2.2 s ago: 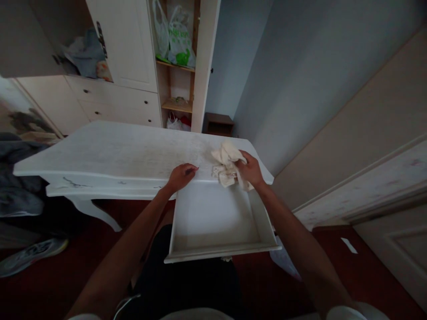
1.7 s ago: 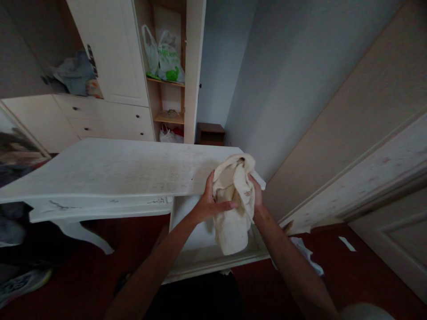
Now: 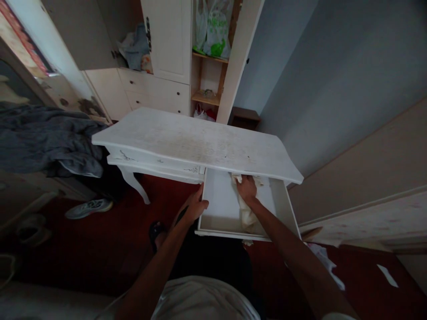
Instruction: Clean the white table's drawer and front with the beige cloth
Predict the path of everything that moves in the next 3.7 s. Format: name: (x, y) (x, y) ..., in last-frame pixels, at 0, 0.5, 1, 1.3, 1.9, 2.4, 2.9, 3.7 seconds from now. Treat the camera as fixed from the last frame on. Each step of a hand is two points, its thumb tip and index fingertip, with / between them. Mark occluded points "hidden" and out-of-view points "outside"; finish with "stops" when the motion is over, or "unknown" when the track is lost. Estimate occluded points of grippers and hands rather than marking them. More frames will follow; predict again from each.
beige cloth: (246, 201) (224, 198) (253, 205) (271, 209) (273, 207) (280, 230) (279, 207) (224, 202)
left hand: (206, 205)/(208, 184) (202, 201)/(205, 183) (207, 190)/(204, 184) (208, 192)/(206, 187) (207, 191)/(204, 187) (207, 191)/(205, 187) (207, 192)/(203, 188) (192, 188)/(202, 189)
right hand: (236, 179)/(240, 174) (214, 199)/(205, 188) unknown

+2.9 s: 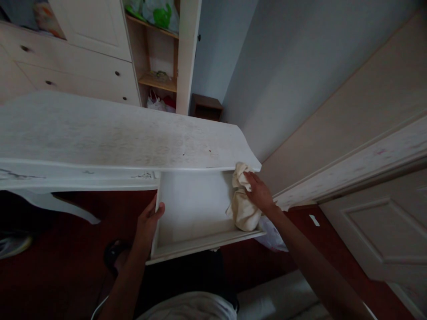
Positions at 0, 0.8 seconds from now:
beige cloth: (244, 199) (186, 211)
left hand: (165, 203)/(162, 197) (144, 203)/(160, 198)
right hand: (248, 190)/(243, 174) (193, 200)/(183, 180)

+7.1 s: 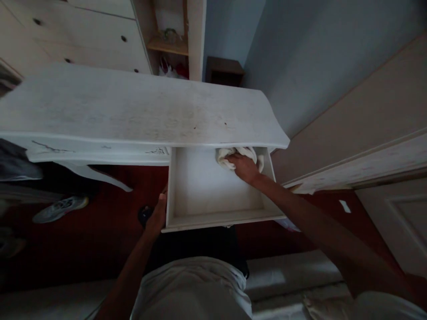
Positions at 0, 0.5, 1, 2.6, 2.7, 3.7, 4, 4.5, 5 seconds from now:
beige cloth: (238, 158) (189, 178) (170, 210) (290, 269) (270, 258) (281, 168) (274, 169) (273, 197) (279, 165)
white table drawer: hidden hidden (226, 186) (215, 187) (216, 186) (219, 184) (215, 184) (223, 182) (224, 182)
right hand: (235, 166)/(226, 160) (187, 162)/(184, 155) (171, 235)/(157, 238) (292, 238)/(286, 236) (278, 233)/(273, 226) (296, 159)/(293, 158) (277, 159)/(275, 149) (273, 206)/(272, 193) (279, 171)/(280, 158)

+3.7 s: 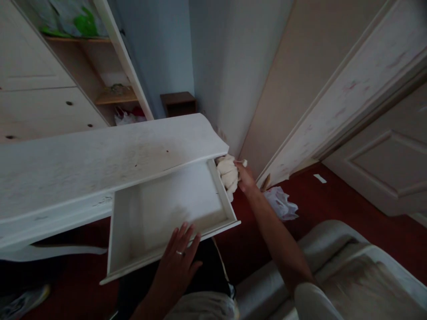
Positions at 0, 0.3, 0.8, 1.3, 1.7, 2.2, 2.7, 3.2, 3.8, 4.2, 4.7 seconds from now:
beige cloth: (228, 174) (225, 177) (234, 202) (226, 173) (223, 173) (239, 215) (240, 204) (58, 290) (50, 274) (104, 223) (116, 228)
white table drawer: (169, 213) (171, 214) (177, 208) (179, 208) (177, 206) (176, 210) (174, 214) (174, 214) (173, 216) (175, 218) (177, 215)
left hand: (196, 258)/(200, 238) (205, 237)/(209, 225) (206, 236)/(209, 227) (207, 235)/(207, 228) (205, 235)/(207, 230) (205, 236)/(207, 230) (211, 247)/(204, 219) (105, 278)/(103, 258) (40, 271)/(47, 259) (104, 223)/(98, 211) (118, 226)/(114, 215)
right hand: (235, 163)/(235, 162) (222, 168)/(220, 159) (237, 212)/(231, 199) (227, 178)/(225, 166) (225, 182)/(224, 173) (240, 208)/(238, 206) (245, 201)/(242, 189) outside/(21, 268) (181, 269)/(191, 264) (178, 260)/(185, 256) (178, 259)/(188, 254)

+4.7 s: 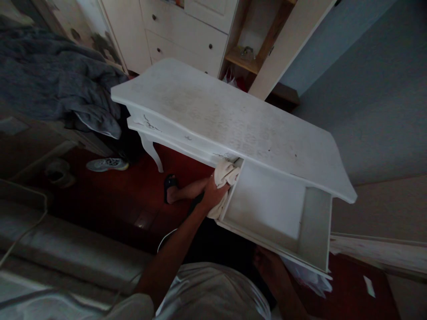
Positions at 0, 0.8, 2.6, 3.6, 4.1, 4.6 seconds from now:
beige cloth: (225, 180) (210, 212) (254, 203) (283, 194) (279, 190) (246, 183)
white table drawer: (277, 213) (279, 212) (341, 187) stops
left hand: (230, 182)/(226, 169) (217, 211)/(215, 199) unknown
right hand: (257, 246)/(259, 247) (260, 246)/(262, 251) (246, 215)/(257, 187) (306, 193)/(307, 192) (300, 195)/(303, 200) (260, 177)/(262, 175)

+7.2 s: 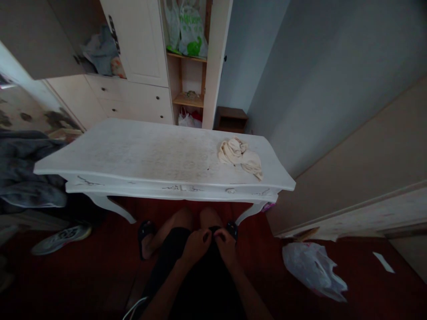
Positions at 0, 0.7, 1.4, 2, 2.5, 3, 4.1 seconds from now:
white table drawer: (230, 189) (230, 189) (230, 189) (230, 189) (230, 189) hidden (235, 225)
right hand: (218, 234)/(215, 234) (265, 159)/(262, 160) (260, 164)/(256, 164) (265, 163)/(261, 162) (232, 193)/(229, 196) unknown

